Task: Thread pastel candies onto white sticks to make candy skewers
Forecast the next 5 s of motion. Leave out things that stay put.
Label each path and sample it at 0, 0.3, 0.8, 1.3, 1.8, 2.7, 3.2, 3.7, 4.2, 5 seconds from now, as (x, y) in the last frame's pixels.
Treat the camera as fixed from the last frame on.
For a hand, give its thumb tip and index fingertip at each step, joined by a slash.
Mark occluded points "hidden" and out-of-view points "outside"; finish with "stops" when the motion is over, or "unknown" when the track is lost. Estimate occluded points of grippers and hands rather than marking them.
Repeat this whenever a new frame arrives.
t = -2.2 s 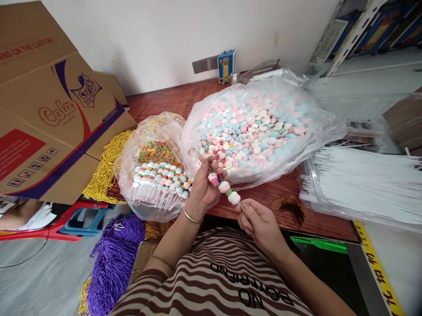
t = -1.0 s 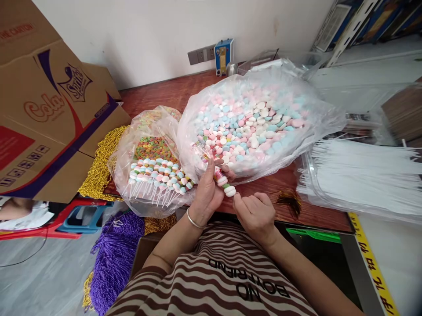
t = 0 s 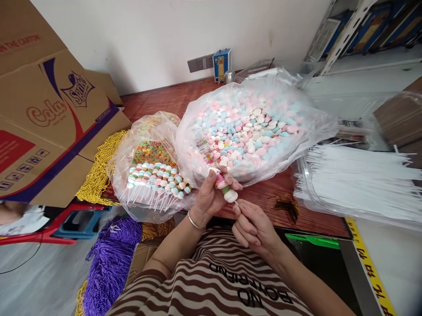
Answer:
pink and white candy skewer: (223, 185) (222, 183) (221, 181) (219, 178) (216, 182) (231, 173) (234, 171) (216, 180) (218, 180) (223, 170)
clear printed candy wrapper: (214, 173) (210, 172) (205, 170) (211, 167) (210, 171) (227, 165) (231, 162) (206, 171) (210, 168) (220, 166)
left hand: (212, 166)/(224, 173) (205, 158)/(213, 154) (208, 159)/(216, 165) (208, 162)/(216, 159) (210, 165)/(222, 168) (224, 182)/(229, 179) (227, 185)/(229, 179) (207, 155)/(215, 162) (219, 158)/(221, 172) (227, 172)/(235, 172)
right hand: (237, 203)/(234, 214) (236, 200)/(234, 207) (236, 193)/(233, 202) (231, 192)/(226, 200) (228, 196)/(224, 206) (235, 191)/(233, 197) (238, 193)/(236, 195) (231, 198)/(229, 198) (224, 194)/(226, 202) (229, 185)/(226, 192)

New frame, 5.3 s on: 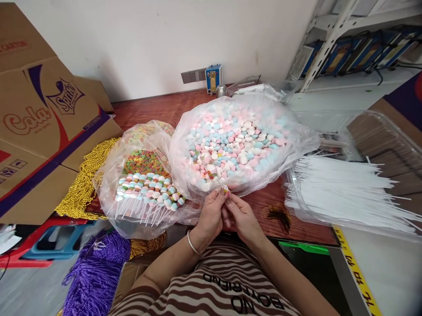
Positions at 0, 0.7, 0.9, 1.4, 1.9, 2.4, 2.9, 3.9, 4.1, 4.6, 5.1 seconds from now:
pink and white candy skewer: (222, 185) (218, 181) (220, 181) (226, 187) (227, 190) (233, 191) (241, 187) (249, 193) (255, 199) (254, 201) (252, 198)
clear printed candy wrapper: (220, 182) (215, 177) (218, 175) (223, 180) (225, 183) (232, 185) (244, 181) (252, 190) (258, 196) stops
gold twist tie: hidden hidden hidden hidden hidden hidden hidden (264, 220) (250, 210) (240, 204) (241, 200)
left hand: (227, 188)/(233, 189) (231, 199)/(238, 192) (228, 195)/(233, 196) (234, 201)/(239, 201) (237, 206)/(233, 205) (244, 206)/(239, 206) (244, 203)/(241, 203) (246, 206)/(244, 214) (248, 211)/(249, 217) (239, 210)/(244, 213) (238, 209)/(241, 204)
right hand: (225, 198)/(220, 200) (232, 197)/(228, 204) (229, 199)/(225, 207) (233, 202)/(226, 203) (289, 227)/(292, 229) (285, 221)/(281, 221) (280, 218)/(276, 217) (267, 223)/(259, 220) (250, 222)/(248, 220) (246, 214)/(245, 218) (246, 210)/(244, 213)

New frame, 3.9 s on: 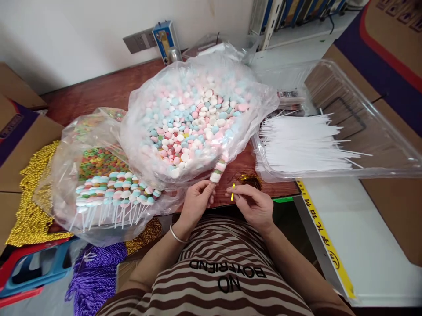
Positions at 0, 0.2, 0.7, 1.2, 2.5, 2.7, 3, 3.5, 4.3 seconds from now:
pink and white candy skewer: (218, 169) (223, 174) (224, 176) (221, 174) (220, 170) (218, 168) (216, 168) (215, 157) (177, 213)
clear printed candy wrapper: (220, 165) (225, 170) (227, 173) (224, 171) (223, 166) (222, 164) (220, 164) (215, 155) (176, 212)
gold twist tie: (233, 192) (218, 187) (211, 182) (210, 178) (211, 184) (210, 185) (206, 184) hidden hidden
left hand: (216, 183)/(217, 191) (218, 187)/(221, 192) (211, 188)/(217, 190) (209, 188)/(211, 182) (212, 186)/(213, 182) (208, 182)/(211, 183) (205, 184)/(209, 183) (182, 204)/(202, 214) (164, 206)/(197, 196)
right hand: (236, 194)/(229, 193) (220, 198)/(217, 196) (218, 190)/(218, 194) (216, 187)/(215, 190) (214, 184)/(215, 189) (212, 184)/(216, 191) (209, 183)/(212, 184) (219, 169)/(219, 171) (187, 207)/(184, 211)

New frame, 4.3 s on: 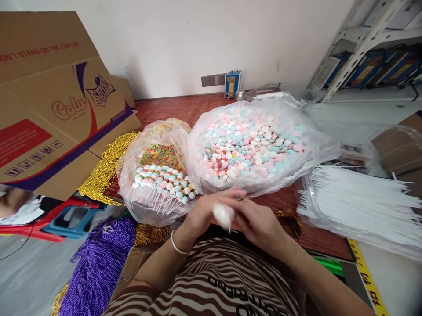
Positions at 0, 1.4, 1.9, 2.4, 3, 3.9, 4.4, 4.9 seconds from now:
clear printed candy wrapper: hidden hidden hidden (393, 116) (234, 196) (220, 205) (203, 189) (184, 200)
right hand: (235, 214)/(229, 216) (384, 162)/(371, 165) (319, 149)/(324, 143) (379, 116)/(366, 131) (241, 203)/(237, 196) (222, 209)/(219, 190) (213, 187)/(215, 195) (202, 198)/(201, 206)

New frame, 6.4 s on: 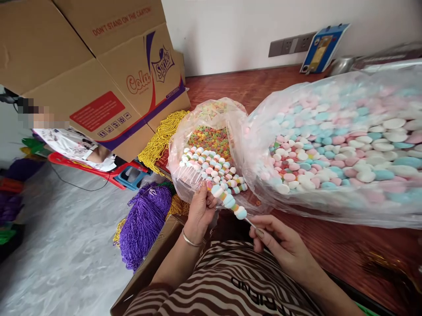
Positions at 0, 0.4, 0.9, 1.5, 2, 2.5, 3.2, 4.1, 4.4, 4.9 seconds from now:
clear printed candy wrapper: (205, 187) (213, 185) (218, 186) (228, 188) (238, 185) (245, 182) (248, 176) (252, 177) (256, 178) (258, 176)
blue and white candy skewer: (229, 201) (240, 201) (249, 203) (256, 204) (261, 206) (259, 203) (270, 199) (265, 199) (269, 198) (268, 193)
left hand: (206, 180)/(205, 190) (215, 180)/(210, 190) (223, 180)/(217, 189) (234, 182)/(224, 192) (243, 183)/(234, 190) (252, 185)/(248, 180) (242, 162)/(246, 156) (257, 164)/(261, 165) (259, 165)/(266, 170) (265, 170)/(271, 174)
right hand: (258, 230)/(249, 223) (267, 232)/(255, 222) (284, 230)/(272, 225) (288, 232)/(280, 225) (295, 232)/(287, 227) (286, 227)/(279, 240) (289, 227)/(285, 225) (279, 226)/(275, 220) (284, 218)/(276, 230) (280, 218)/(274, 214)

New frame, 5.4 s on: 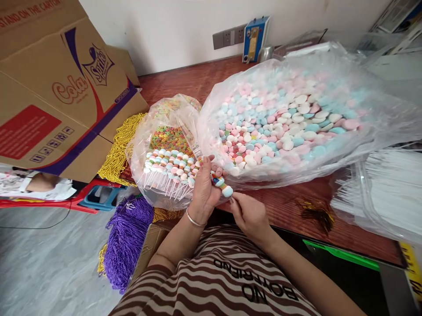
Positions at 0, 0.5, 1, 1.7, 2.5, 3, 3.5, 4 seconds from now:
clear printed candy wrapper: (207, 167) (212, 167) (209, 168) (221, 172) (226, 165) (229, 163) stops
blue and white candy skewer: (219, 182) (221, 179) (217, 179) (225, 177) (230, 171) (233, 169) stops
left hand: (207, 153)/(213, 157) (217, 161)/(224, 168) (207, 152)/(213, 155) (225, 165)/(231, 167) (245, 184)/(252, 185) (242, 188)/(241, 199) (243, 185)/(248, 184) (245, 185)/(247, 183)
right hand: (231, 200)/(228, 202) (231, 194)/(230, 196) (235, 200)/(230, 195) (238, 193)/(234, 192) (243, 191)/(238, 199) (248, 194)/(242, 201) (250, 193)/(244, 204) (247, 190)/(245, 193)

